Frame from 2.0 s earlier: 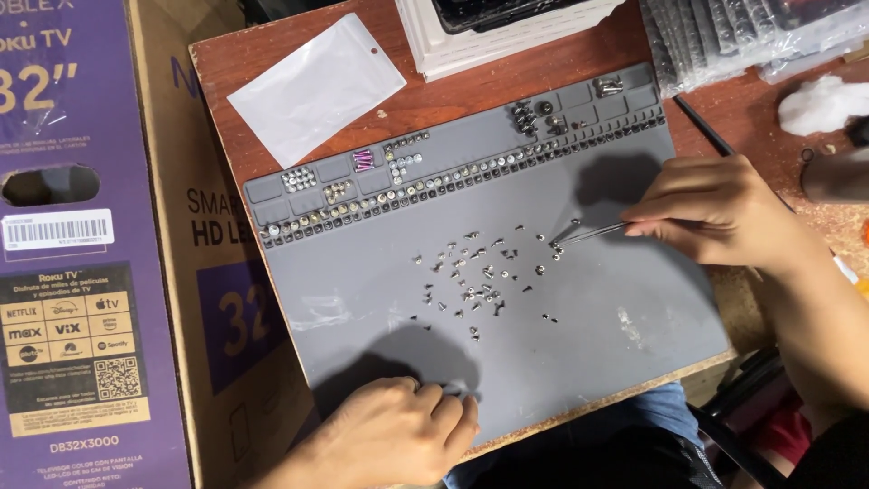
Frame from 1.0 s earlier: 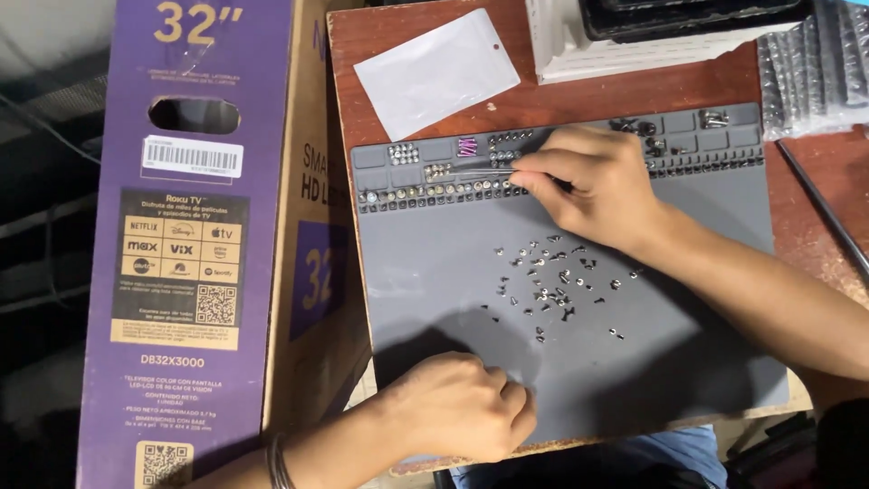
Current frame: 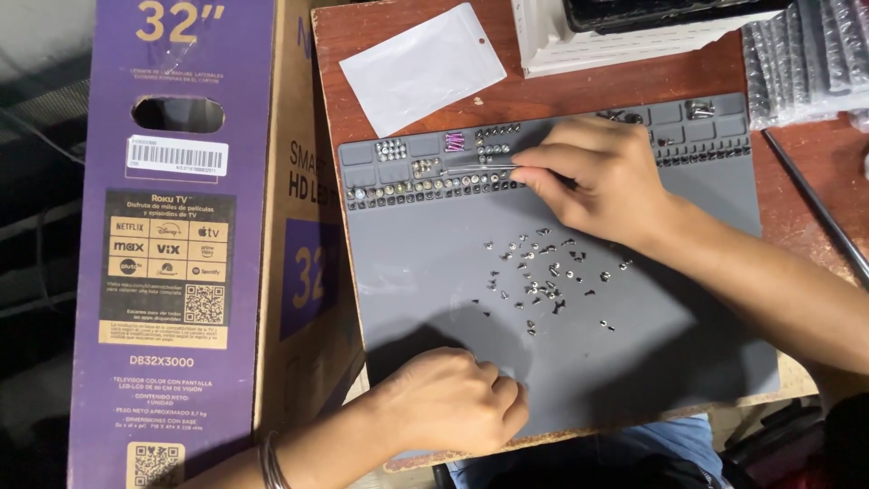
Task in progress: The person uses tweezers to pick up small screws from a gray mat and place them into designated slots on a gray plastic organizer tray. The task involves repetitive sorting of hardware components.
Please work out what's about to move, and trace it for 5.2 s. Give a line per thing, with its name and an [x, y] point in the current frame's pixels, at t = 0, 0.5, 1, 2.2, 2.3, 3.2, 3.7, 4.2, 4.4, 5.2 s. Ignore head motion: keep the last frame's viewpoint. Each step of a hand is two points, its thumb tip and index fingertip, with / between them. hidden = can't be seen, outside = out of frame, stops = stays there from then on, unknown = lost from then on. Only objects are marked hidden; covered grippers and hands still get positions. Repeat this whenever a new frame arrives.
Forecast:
metal tweezers: [494, 167] [488, 170] [488, 167] hidden hidden hidden [545, 174] [637, 271] [607, 279] [599, 262]
left hand: [494, 395]/[499, 395] [492, 394]/[489, 405] [493, 394]/[489, 404] [492, 396]/[486, 412] [493, 397]/[487, 413] [497, 398]/[490, 413] [498, 400]/[490, 410] [524, 405]/[509, 384] stops
right hand: [512, 171]/[517, 163] [510, 170]/[516, 163] [509, 168]/[516, 161] [469, 119]/[486, 140] [465, 120]/[486, 140] [478, 112]/[497, 152] [574, 154]/[599, 144] [662, 287]/[663, 273] [633, 293]/[634, 278] [628, 275]/[627, 258]

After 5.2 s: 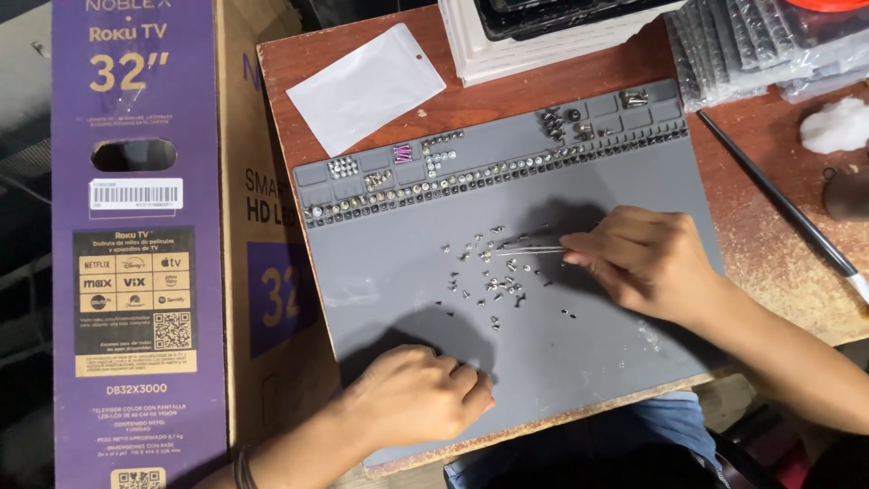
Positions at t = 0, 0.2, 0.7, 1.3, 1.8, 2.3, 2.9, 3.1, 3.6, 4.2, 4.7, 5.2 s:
metal tweezers: [543, 250] [558, 241] [560, 242] [560, 267] [569, 267] [558, 280] [567, 281] [573, 287] [554, 272] [557, 290] stops
left hand: [487, 394]/[475, 372] [486, 394]/[476, 372] [483, 387]/[477, 374] [487, 391]/[474, 371] [487, 391]/[475, 372] [486, 391]/[474, 371] [488, 390]/[474, 373] [486, 388]/[474, 373] [487, 391]/[475, 371] [478, 384]/[474, 374] [469, 383]/[474, 377] [478, 386]/[474, 373]
right hand: [570, 259]/[568, 244] [581, 253]/[581, 234] [587, 251]/[586, 239] [585, 274]/[581, 263] [597, 276]/[593, 263] [583, 285]/[580, 273] [592, 286]/[589, 274] [596, 293]/[593, 279] [579, 280]/[578, 268] [583, 299]/[582, 284] [579, 288]/[578, 276] [582, 291]/[582, 277]

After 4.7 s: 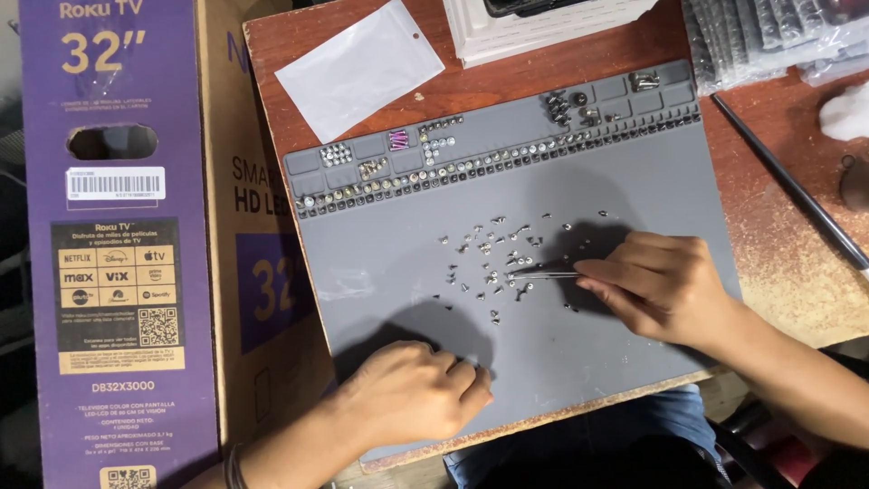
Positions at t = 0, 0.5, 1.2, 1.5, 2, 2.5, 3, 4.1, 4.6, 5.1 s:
metal tweezers: [557, 274] [560, 277] [561, 268] [532, 220] [476, 161] [385, 149] [391, 147] [390, 149] [395, 147] [515, 209]
small silver screw: [509, 277] [511, 277] [514, 269] [482, 221] [429, 158] [344, 150] [349, 149] [350, 147] stops
left hand: [468, 378]/[474, 372] [478, 381]/[474, 369] [472, 379]/[472, 374] [474, 382]/[474, 376] [450, 380]/[459, 384] [454, 382]/[452, 397] [453, 382]/[453, 395] [454, 383]/[453, 395] [453, 383]/[453, 396] [457, 383]/[460, 384]
right hand: [584, 282]/[583, 269] [586, 286]/[587, 270] [588, 282]/[592, 270] [560, 232]/[562, 219] [502, 168]/[504, 161] [406, 145]/[413, 148] [411, 144]/[417, 148] [410, 145]/[416, 147] [415, 146]/[421, 145] [543, 228]/[545, 209]

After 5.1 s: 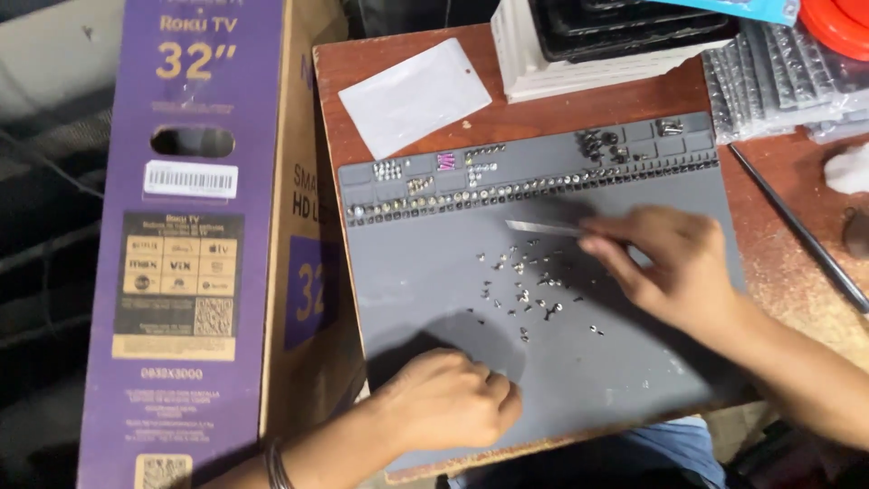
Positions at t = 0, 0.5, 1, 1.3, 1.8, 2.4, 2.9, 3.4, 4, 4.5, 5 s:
metal tweezers: [559, 230] [541, 299] [534, 297] [508, 228] [462, 167] [458, 170] [458, 171] [476, 168] [601, 302] [603, 284] [586, 264]
small silver screw: [485, 295] [485, 295] [487, 291] [461, 220] [418, 162] stops
small silver screw: hidden hidden hidden hidden hidden hidden hidden hidden [553, 281] [553, 280] [537, 261]
left hand: [486, 395]/[489, 395] [478, 387]/[491, 378] [477, 386]/[489, 382] [478, 391]/[484, 389] [475, 387]/[478, 393] [471, 385]/[476, 395] [472, 386]/[477, 396] [471, 384]/[477, 394] [474, 387]/[488, 381] [494, 382]/[490, 378] [480, 385]/[487, 383]
right hand: [586, 248]/[588, 231] [563, 313]/[568, 296] [556, 311]/[562, 295] [531, 243]/[537, 233] [476, 169]/[482, 170] [471, 172]/[478, 172] [471, 173]/[478, 173] [488, 170]/[496, 168] [623, 314]/[619, 296] [627, 299]/[629, 285] [612, 280]/[612, 263]

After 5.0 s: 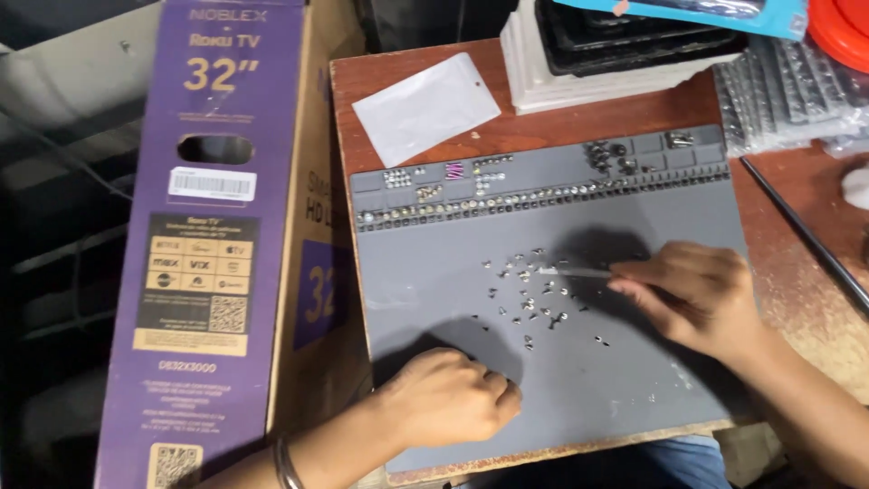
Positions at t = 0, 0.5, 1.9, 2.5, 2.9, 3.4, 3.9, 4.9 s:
metal tweezers: [591, 274] [467, 183] [579, 254] [566, 310] [603, 297] [599, 290] [598, 292] [464, 180]
small silver screw: [542, 270] [422, 178] [415, 174] [415, 174] [415, 174] [415, 174] [415, 174] hidden
small silver screw: hidden hidden hidden hidden [552, 281] [552, 281] [551, 283] [423, 176]
right hand: [616, 292]/[617, 274] [479, 188]/[486, 182] [598, 273]/[604, 252] [583, 326]/[588, 307] [626, 316]/[630, 296] [625, 310]/[629, 291] [622, 311]/[626, 295] [478, 182]/[485, 181]

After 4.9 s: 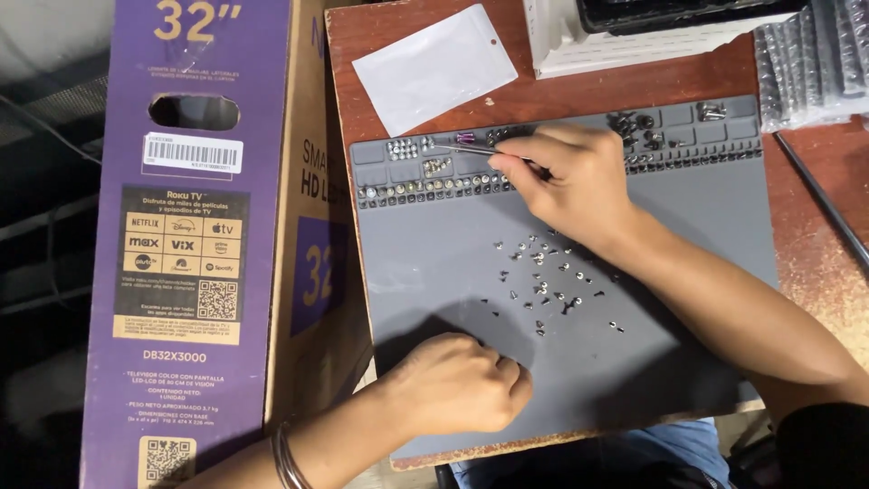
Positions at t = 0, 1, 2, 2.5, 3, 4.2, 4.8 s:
metal tweezers: [479, 151] [577, 161] [643, 248] [644, 250] [597, 219] [477, 153] [559, 220]
small silver screw: hidden hidden [589, 238] [591, 238] [547, 214] [429, 151] [428, 149]
left hand: [492, 377]/[495, 382] [482, 377]/[503, 369] [479, 361]/[509, 362] [477, 363]/[508, 361] [484, 365]/[504, 364] stops
right hand: [495, 154]/[502, 153] [602, 177]/[610, 159] [661, 268]/[666, 251] [663, 270]/[671, 252] [624, 238]/[626, 223] [493, 158]/[499, 155] [583, 236]/[587, 215]

